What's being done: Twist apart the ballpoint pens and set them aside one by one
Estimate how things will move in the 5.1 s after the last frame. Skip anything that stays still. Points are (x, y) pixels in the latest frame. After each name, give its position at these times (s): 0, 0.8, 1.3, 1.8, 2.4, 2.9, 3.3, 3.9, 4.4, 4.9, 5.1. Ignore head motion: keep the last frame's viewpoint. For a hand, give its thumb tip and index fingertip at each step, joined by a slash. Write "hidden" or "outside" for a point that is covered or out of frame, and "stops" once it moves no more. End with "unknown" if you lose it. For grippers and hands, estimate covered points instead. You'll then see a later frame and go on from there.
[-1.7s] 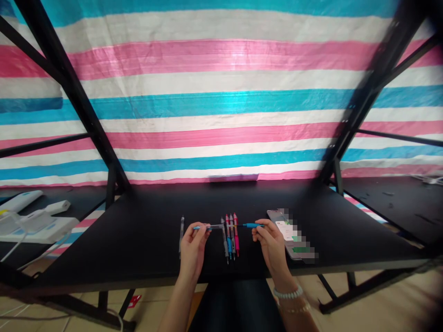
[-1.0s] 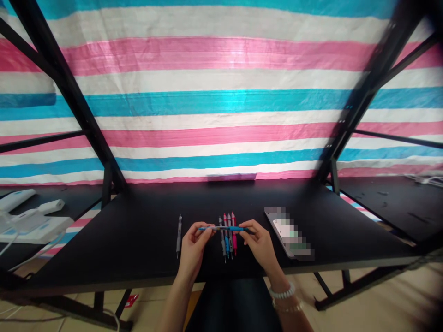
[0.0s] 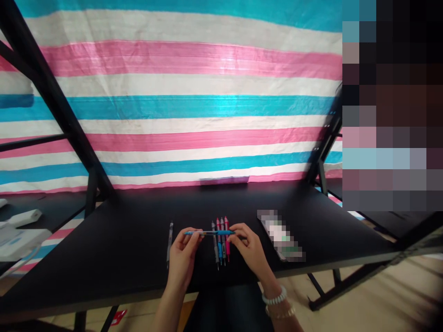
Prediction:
blue ballpoint pen: (211, 232) (193, 235) (179, 238) (171, 235) (171, 239) (169, 238) (183, 233) stops
left hand: (199, 233)/(195, 232) (184, 220)/(177, 213) (177, 215)/(172, 211) (175, 214)/(171, 209) (176, 217)/(172, 213) (177, 218)/(173, 211) (181, 216)/(177, 211) (174, 218)/(171, 214) (175, 232)/(169, 228) (169, 232)/(164, 228) (168, 231)/(164, 227)
right hand: (230, 234)/(230, 238) (239, 227)/(231, 238) (237, 230)/(231, 241) (237, 231)/(231, 242) (237, 231)/(232, 243) (284, 231)/(281, 227) (285, 216)/(276, 213) (288, 214)/(278, 209) (286, 216)/(278, 215) (282, 222)/(279, 214) (283, 223)/(280, 210)

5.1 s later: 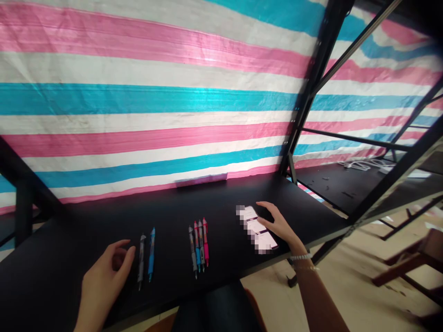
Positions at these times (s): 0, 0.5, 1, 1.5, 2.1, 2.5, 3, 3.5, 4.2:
left hand: (134, 249)/(130, 244) (153, 266)/(151, 254) (180, 251)/(192, 242) (174, 245)/(187, 244) (180, 245)/(187, 249) (179, 252)/(176, 240) (171, 253)/(170, 251) stops
right hand: (261, 217)/(257, 205) (267, 226)/(260, 219) (273, 224)/(264, 218) (241, 230)/(233, 227) (210, 241)/(207, 251) (211, 242)/(208, 245) (209, 245)/(207, 240) (210, 237)/(212, 248) (213, 241)/(215, 242)

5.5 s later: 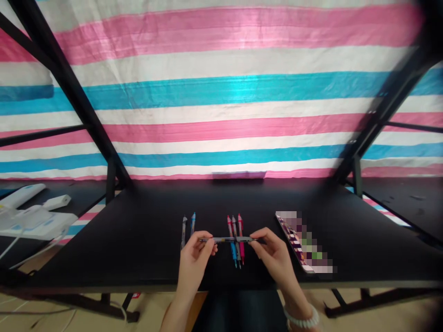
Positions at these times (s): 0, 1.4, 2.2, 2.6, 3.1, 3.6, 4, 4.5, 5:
grey ballpoint pen: (228, 240) (232, 237) (205, 233) (195, 237) (194, 232) (194, 232) (195, 235) (193, 242) (203, 221)
left hand: (212, 238)/(211, 238) (220, 231)/(218, 228) (200, 214)/(192, 203) (195, 214)/(189, 207) (197, 206)/(192, 202) (199, 206)/(193, 202) (202, 208)/(197, 207) (203, 218)/(204, 213) (230, 240)/(237, 241)
right hand: (253, 239)/(254, 239) (255, 234)/(263, 259) (255, 235)/(247, 246) (252, 236)/(247, 249) (250, 237)/(247, 250) (249, 237)/(247, 250) (249, 237)/(247, 249) (249, 236)/(247, 249) (252, 232)/(250, 246)

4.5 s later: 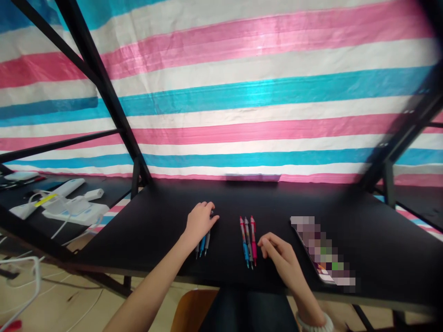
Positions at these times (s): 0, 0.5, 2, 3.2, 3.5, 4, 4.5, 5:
grey ballpoint pen: (208, 237) (217, 218) stops
left hand: (216, 217)/(217, 212) (242, 239)/(249, 242) (235, 236)/(246, 233) (227, 230)/(224, 229) stops
right hand: (262, 237)/(260, 250) (265, 234)/(263, 247) (257, 240)/(256, 254) (256, 246)/(255, 248) (260, 239)/(260, 255) (262, 236)/(260, 246) (261, 240)/(259, 243) (263, 239)/(258, 243)

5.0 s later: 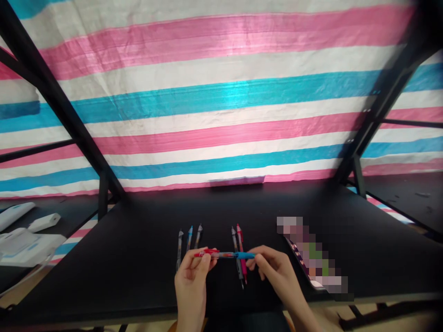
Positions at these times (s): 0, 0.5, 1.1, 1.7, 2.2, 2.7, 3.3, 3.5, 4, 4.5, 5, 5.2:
red pen with blue grip: (226, 255) (231, 252) (230, 250) (229, 255) (226, 253) (221, 253) (221, 257) (226, 256) (226, 255) (181, 265) (168, 251) (167, 251)
left hand: (209, 253)/(207, 252) (202, 252)/(202, 251) (200, 253)/(200, 252) (213, 255)/(211, 256) (210, 254)/(208, 255) (207, 253)/(207, 254) (210, 254)/(210, 252) (213, 253)/(214, 250) (212, 245)/(211, 237) (195, 221)/(192, 214) (201, 209)/(199, 205) (202, 212)/(200, 205)
right hand: (251, 254)/(247, 257) (259, 251)/(260, 248) (268, 250)/(266, 248) (252, 258)/(253, 256) (252, 255)/(251, 255) (254, 254)/(249, 247) (252, 255)/(258, 276) (256, 250)/(264, 275) (256, 252)/(256, 276) (263, 248)/(252, 259) (260, 249)/(252, 259) (260, 250)/(252, 258)

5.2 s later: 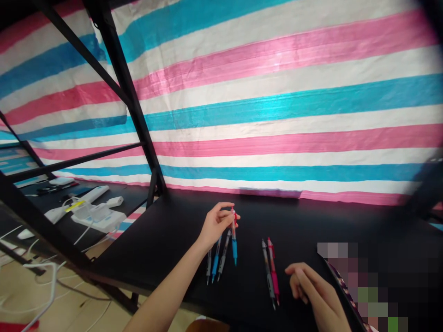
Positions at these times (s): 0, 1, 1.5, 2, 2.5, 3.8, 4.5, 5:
red pen with blue grip: (234, 237) (232, 257) (250, 257) (250, 245) stops
grey ballpoint pen: (268, 272) (268, 272) (268, 272) (268, 272) (268, 272) (261, 264) (263, 268) (259, 269)
left hand: (237, 215)/(234, 208) (238, 232)/(241, 225) (239, 230)/(240, 227) (240, 231)/(241, 227) (237, 228)/(239, 226) (253, 260)/(265, 265) (264, 267)/(264, 273) (247, 268)/(243, 262)
right hand: (296, 268)/(286, 276) (391, 289)/(379, 278) (384, 279)/(363, 272) (393, 285)/(369, 281) (385, 287)/(366, 286) (294, 274)/(285, 272) (286, 275)/(278, 276) (328, 295)/(320, 273)

